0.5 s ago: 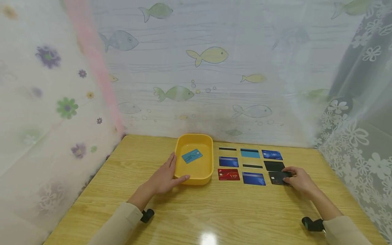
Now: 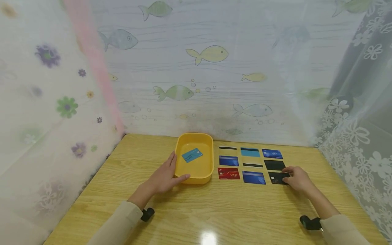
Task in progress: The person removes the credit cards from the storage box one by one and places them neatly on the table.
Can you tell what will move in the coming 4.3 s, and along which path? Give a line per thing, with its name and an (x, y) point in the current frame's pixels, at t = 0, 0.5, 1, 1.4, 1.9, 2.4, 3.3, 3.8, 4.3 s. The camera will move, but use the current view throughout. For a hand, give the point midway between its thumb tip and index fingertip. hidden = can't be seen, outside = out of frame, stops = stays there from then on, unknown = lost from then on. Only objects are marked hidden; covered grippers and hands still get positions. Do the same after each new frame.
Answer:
right hand: (281, 175) (277, 171) (252, 160) (239, 157) (226, 157) (208, 156) (191, 151) (190, 155) (193, 150)

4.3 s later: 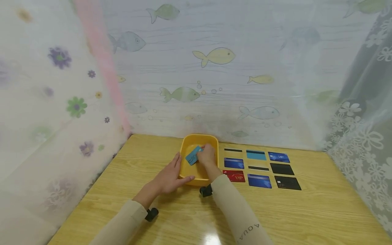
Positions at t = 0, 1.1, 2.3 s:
light blue VIP card: (195, 156) (219, 159) (236, 193)
right hand: (198, 151) (219, 153) (237, 189)

